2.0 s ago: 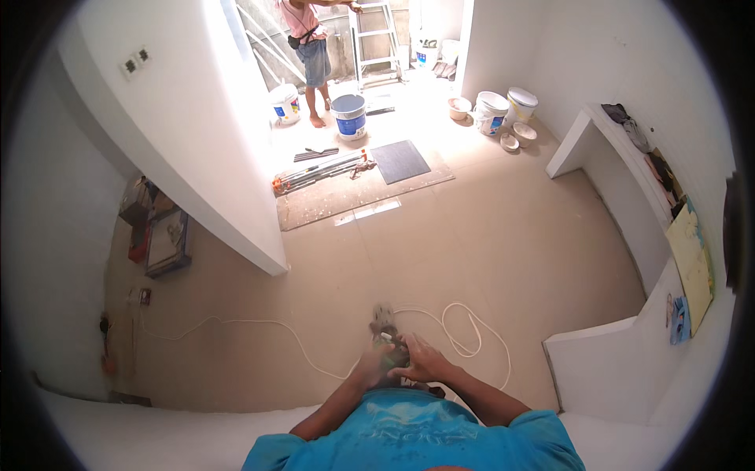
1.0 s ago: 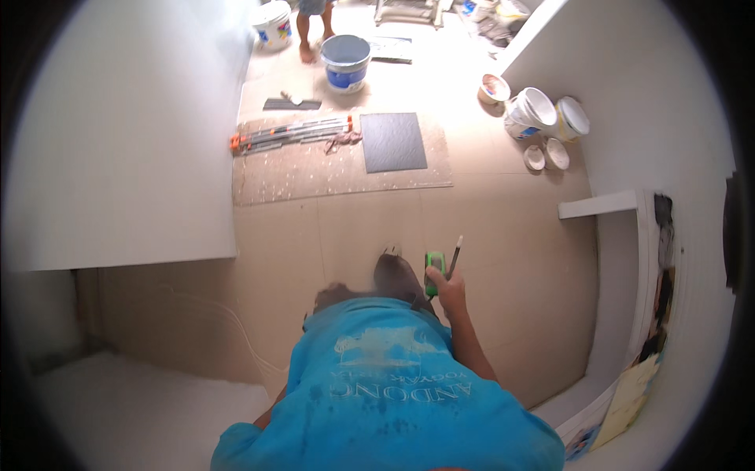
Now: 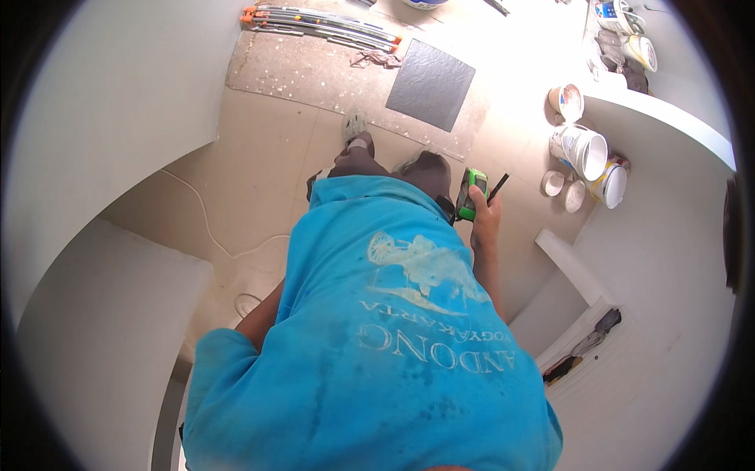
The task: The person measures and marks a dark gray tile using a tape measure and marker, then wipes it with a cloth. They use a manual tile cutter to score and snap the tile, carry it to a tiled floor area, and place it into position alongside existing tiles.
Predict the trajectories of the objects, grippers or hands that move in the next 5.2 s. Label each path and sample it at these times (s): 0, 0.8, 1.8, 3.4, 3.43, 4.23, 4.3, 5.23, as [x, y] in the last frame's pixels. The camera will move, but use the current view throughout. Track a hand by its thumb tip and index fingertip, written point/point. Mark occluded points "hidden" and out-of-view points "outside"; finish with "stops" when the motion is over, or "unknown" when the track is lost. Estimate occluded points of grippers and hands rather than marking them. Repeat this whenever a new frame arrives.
green and black tape measure: [472, 194] [545, 143] [474, 135] [479, 103] stops
black marker with white end: [497, 188] [559, 132] [486, 135] [469, 111] [469, 111] [474, 107] [474, 107] [435, 129]
dark gray square tile: [431, 85] [431, 85] [431, 85] [429, 89] [429, 89] [429, 84] [430, 83] [409, 91]
left hand: [255, 205]/[255, 205] [397, 283]/[392, 289] [366, 134]/[366, 137] [390, 90]/[387, 88] [390, 90]/[388, 88] [398, 78]/[400, 79] [399, 77]/[401, 77] [381, 57]/[378, 60]
right hand: [472, 187]/[476, 184] [541, 139]/[539, 138] [466, 136]/[478, 143] [465, 113]/[467, 113] [465, 113]/[466, 114] [468, 106]/[466, 108] [468, 106]/[466, 108] [428, 130]/[427, 129]

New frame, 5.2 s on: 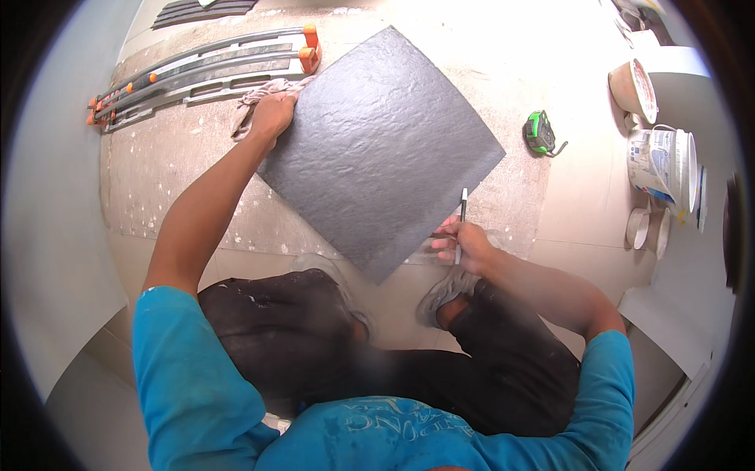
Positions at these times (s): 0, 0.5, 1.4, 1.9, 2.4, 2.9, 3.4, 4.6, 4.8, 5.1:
black marker with white end: [461, 221] [435, 229] [526, 101] [490, 107] [541, 88] [511, 105] [448, 79] [465, 89] [459, 90] [451, 91]
dark gray square tile: [380, 151] [362, 153] [371, 164] [371, 164] [371, 164] [371, 164] [370, 148] [377, 156] stops
pink cloth rag: [267, 97] [267, 97] [267, 97] [267, 97] [267, 97] [267, 97] [279, 94] [191, 184] [219, 166] [292, 145]
left hand: [293, 95]/[294, 103] [288, 88]/[283, 90] [263, 191]/[262, 198] [286, 212]/[281, 227] [295, 215]/[286, 217] [273, 99]/[238, 90] [271, 102]/[257, 103] [128, 195]/[128, 186] [180, 155]/[159, 171] [273, 129]/[244, 117]
right hand: [446, 228]/[443, 225] [420, 233]/[417, 230] [519, 110]/[520, 104] [483, 110]/[482, 107] [528, 95]/[539, 94] [502, 113]/[511, 114] [437, 90]/[445, 93] [454, 98]/[465, 100] stops

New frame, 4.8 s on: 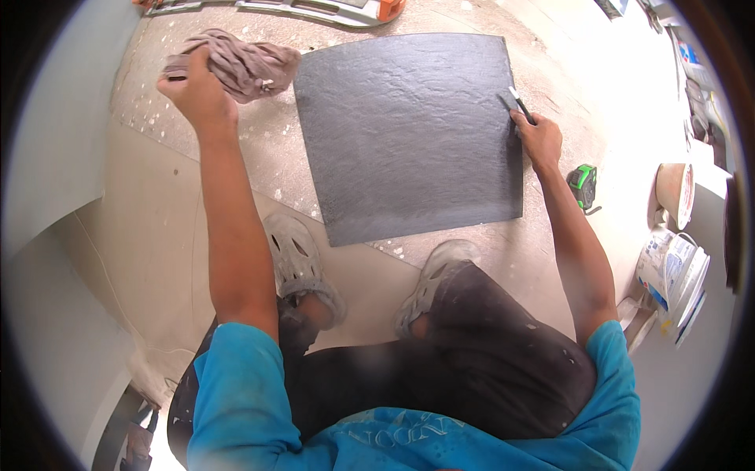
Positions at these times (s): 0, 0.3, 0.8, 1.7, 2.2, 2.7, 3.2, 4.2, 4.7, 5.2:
black marker with white end: [523, 107] [515, 104] [506, 109] [544, 115] stops
pink cloth rag: [236, 66] [330, 72] [348, 95] [484, 83] [428, 48] [466, 35] [446, 149] [440, 126] [432, 104] [423, 83]
left hand: [203, 49]/[174, 61] [316, 57]/[290, 34] [369, 98]/[359, 69] [413, 108]/[393, 73] [370, 152]/[353, 103] [371, 153]/[353, 102] [372, 152]/[353, 101] [369, 145]/[352, 96] unknown
right hand: [513, 114]/[521, 122] [510, 112]/[521, 122] [510, 117]/[520, 123] [476, 62]/[482, 56] [424, 45]/[428, 41] [451, 34]/[455, 31] [435, 147]/[432, 134] [430, 125]/[437, 119] [432, 74]/[443, 68] [418, 87]/[424, 70]

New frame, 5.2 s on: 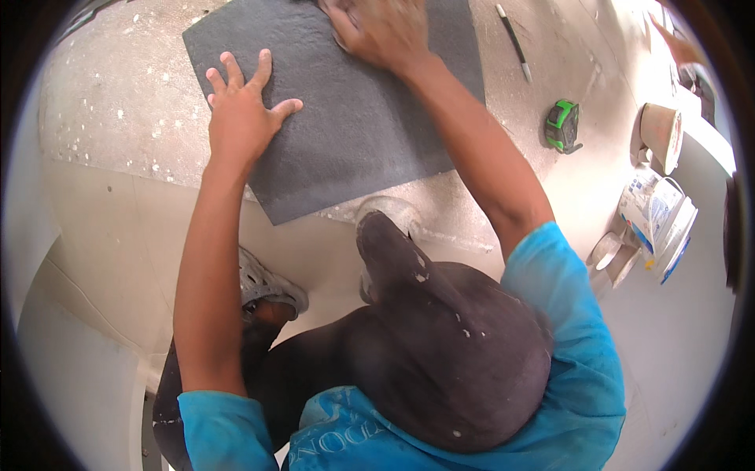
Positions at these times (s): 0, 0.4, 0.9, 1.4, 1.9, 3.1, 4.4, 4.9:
green and black tape measure: [563, 126] [563, 126] [563, 126] [563, 126] [563, 126] [563, 126] [454, 174] [399, 237]
black marker with white end: [514, 42] [514, 42] [514, 42] [514, 42] [514, 42] [515, 35] [485, 152] [418, 211]
pink cloth rag: [348, 18] [376, 107] [385, 148] [367, 17] outside [536, 27] stops
right hand: [345, 23]/[350, 2] [372, 111]/[379, 98] [382, 152]/[382, 129] [360, 31]/[366, 22] outside [509, 44]/[510, 41] [453, 205]/[466, 157] [402, 270]/[417, 212]

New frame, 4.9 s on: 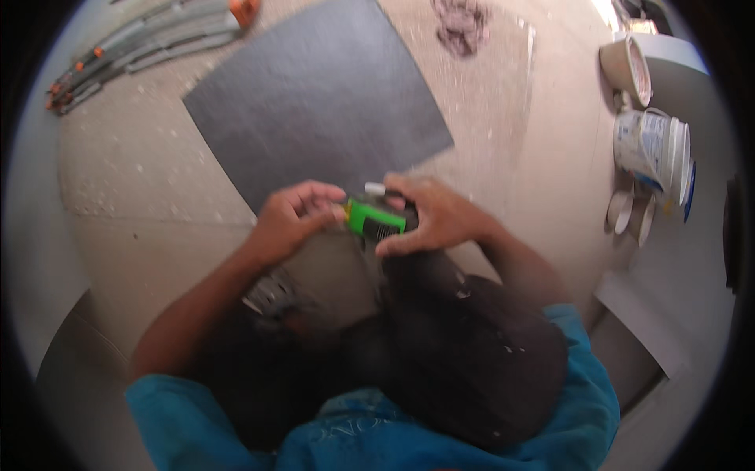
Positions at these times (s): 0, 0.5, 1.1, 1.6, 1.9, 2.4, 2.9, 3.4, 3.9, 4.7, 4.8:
green and black tape measure: [377, 219] [472, 142] [470, 142] [472, 145] [472, 146] [477, 148] [486, 142] stops
black marker with white end: [387, 192] [479, 128] [477, 127] [478, 130] [479, 130] [492, 137] [459, 147] [449, 143] [462, 163] [430, 186] [429, 183]
left hand: [336, 215]/[334, 201] [258, 233]/[254, 231] [267, 237]/[262, 236] stops
right hand: [389, 250]/[392, 198] [487, 156]/[481, 125] [485, 152]/[482, 125] [484, 154]/[485, 131] [485, 155]/[487, 133] [478, 152]/[490, 136] [460, 161]/[453, 148] [453, 162]/[446, 158] [443, 165]/[453, 162] [410, 180]/[421, 183] [409, 177]/[419, 181]

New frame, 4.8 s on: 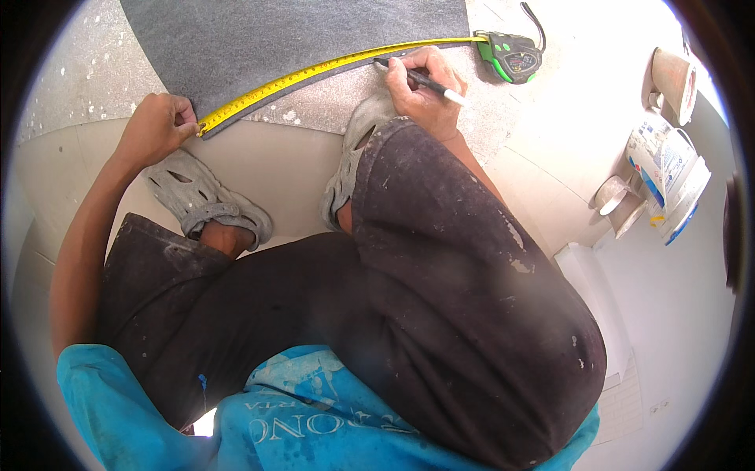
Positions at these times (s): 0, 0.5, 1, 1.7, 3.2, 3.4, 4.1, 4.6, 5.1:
green and black tape measure: [510, 57] [507, 57] [508, 57] [496, 52] [505, 19] outside hidden hidden hidden
black marker with white end: [421, 80] [417, 79] [419, 81] [506, 53] [519, 32] outside hidden hidden hidden
left hand: [190, 128]/[185, 127] [190, 127]/[185, 126] [190, 127]/[185, 125] [192, 128]/[186, 127] [159, 98]/[153, 100] [117, 37]/[114, 41] unknown
right hand: [394, 67]/[407, 75] [390, 64]/[402, 72] [396, 64]/[407, 71] [478, 44]/[492, 30] [490, 18]/[501, 6] outside unknown

